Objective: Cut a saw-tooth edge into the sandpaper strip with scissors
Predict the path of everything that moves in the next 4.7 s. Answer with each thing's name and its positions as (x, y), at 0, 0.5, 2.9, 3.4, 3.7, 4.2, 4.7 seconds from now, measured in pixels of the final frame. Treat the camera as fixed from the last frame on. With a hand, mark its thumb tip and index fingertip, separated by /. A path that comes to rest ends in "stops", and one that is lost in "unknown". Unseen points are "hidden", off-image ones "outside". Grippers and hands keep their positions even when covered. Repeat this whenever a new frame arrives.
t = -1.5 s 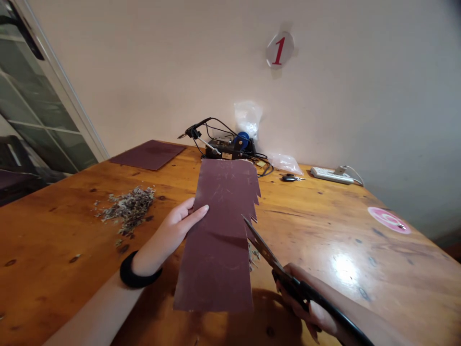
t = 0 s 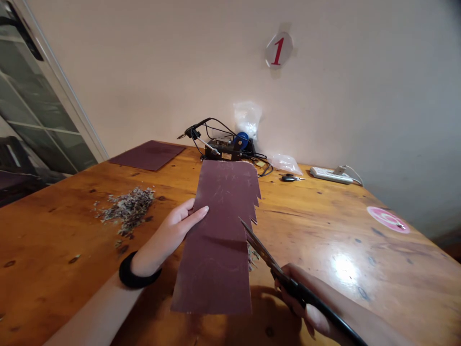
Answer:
right hand: (302, 315)/(283, 307) (295, 316)/(287, 309) (294, 304)/(284, 306) (298, 308)/(288, 307) unknown

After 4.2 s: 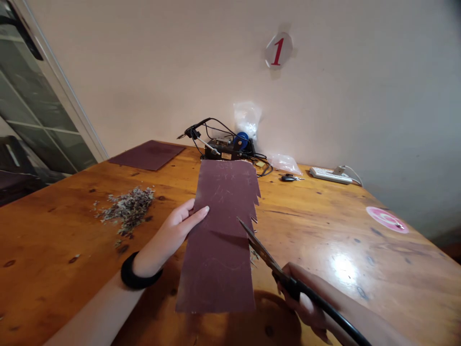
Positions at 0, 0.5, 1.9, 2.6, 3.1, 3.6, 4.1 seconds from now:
maroon sandpaper strip with jagged edge: (221, 230) (221, 229) (221, 226) (219, 221) (235, 196) (237, 207) (238, 213)
large black-handled scissors: (277, 269) (276, 269) (276, 269) (274, 248) (280, 245) (269, 249) (271, 248)
left hand: (212, 205)/(217, 201) (212, 206)/(217, 200) (210, 203)/(214, 198) (208, 202)/(211, 197) (198, 193)/(195, 201) (288, 274)/(284, 284) (292, 260)/(273, 281)
right hand: (290, 299)/(286, 305) (283, 290)/(285, 308) (305, 330)/(287, 309) (270, 278)/(280, 255) (281, 254)/(277, 253) (279, 258)/(264, 263) (276, 252)/(277, 261)

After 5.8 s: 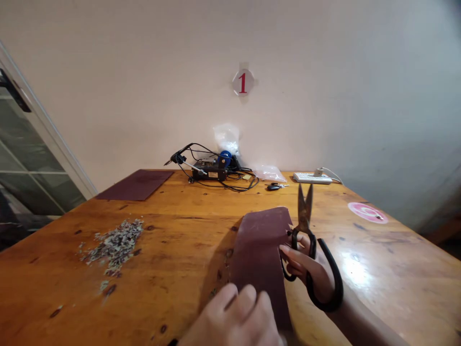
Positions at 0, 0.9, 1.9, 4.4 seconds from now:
maroon sandpaper strip with jagged edge: (259, 259) (247, 248) (214, 223) (220, 238)
large black-handled scissors: (304, 231) (303, 242) hidden (267, 264)
left hand: (272, 334)/(277, 302) (232, 235)/(234, 234) (203, 219)/(199, 218) (207, 224)/(208, 221)
right hand: (278, 243)/(294, 250) (273, 256)/(276, 258) unknown

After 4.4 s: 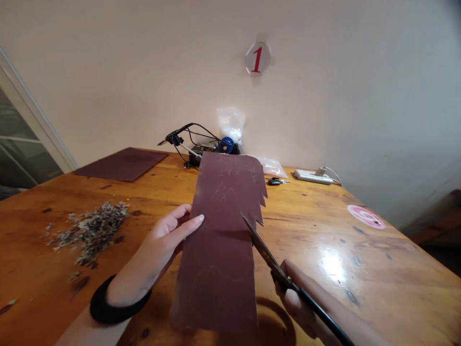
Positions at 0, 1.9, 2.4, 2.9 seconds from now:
left hand: (209, 215)/(209, 212) (206, 212)/(207, 207) (201, 209)/(194, 202) (208, 213)/(204, 205)

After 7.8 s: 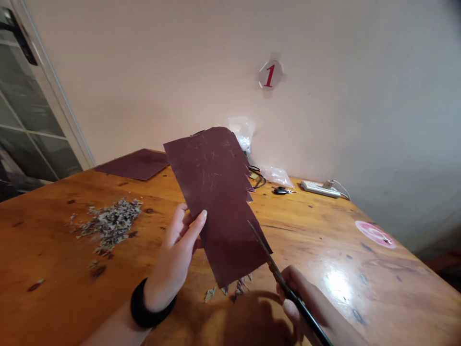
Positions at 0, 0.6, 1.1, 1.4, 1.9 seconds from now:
maroon sandpaper strip with jagged edge: (218, 201) (218, 199) (218, 202) (228, 209) (228, 211)
left hand: (211, 211)/(204, 207) (210, 212)/(203, 209) (212, 210)/(205, 205) (220, 217)/(215, 204) (219, 216)/(216, 204)
right hand: (278, 297)/(281, 303) (272, 291)/(288, 308) (276, 296)/(277, 302) (279, 284)/(281, 299) (276, 287)/(283, 304)

